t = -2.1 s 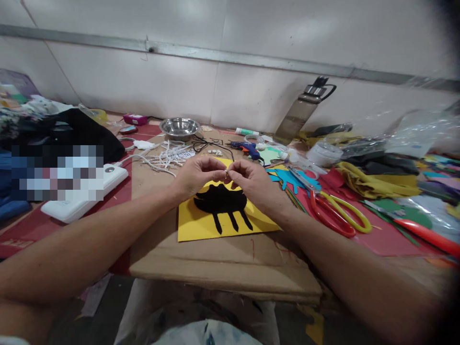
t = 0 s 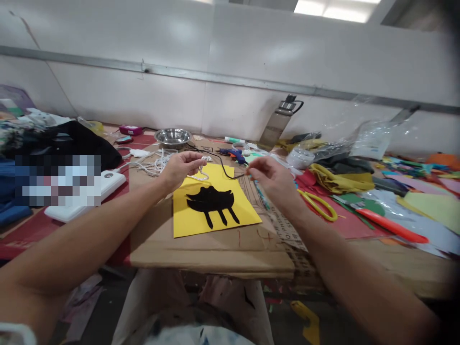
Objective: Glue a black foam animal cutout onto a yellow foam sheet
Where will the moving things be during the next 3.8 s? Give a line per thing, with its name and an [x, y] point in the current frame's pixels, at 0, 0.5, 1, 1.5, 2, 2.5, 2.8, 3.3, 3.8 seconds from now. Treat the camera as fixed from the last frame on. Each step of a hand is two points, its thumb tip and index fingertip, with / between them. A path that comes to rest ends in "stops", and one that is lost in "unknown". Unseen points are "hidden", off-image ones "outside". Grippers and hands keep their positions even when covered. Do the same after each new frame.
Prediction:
red and yellow handled scissors: [305, 196] [294, 192] [312, 182] [232, 179] [230, 180] [231, 182] [234, 183] [237, 183] [267, 186]
left hand: [207, 161]/[203, 159] [206, 158]/[201, 158] [201, 151]/[195, 152] [209, 159]/[204, 159] [213, 164]/[208, 165] [212, 165]/[209, 167] [211, 168]/[209, 171] [212, 168]/[209, 170] [211, 167]/[206, 166]
right hand: [249, 169]/[250, 169] [299, 204]/[299, 192] [309, 193]/[305, 179] [220, 186]/[224, 166] [217, 188]/[220, 172] [218, 189]/[222, 173] [221, 190]/[225, 175] [226, 191]/[230, 175] [256, 189]/[258, 177]

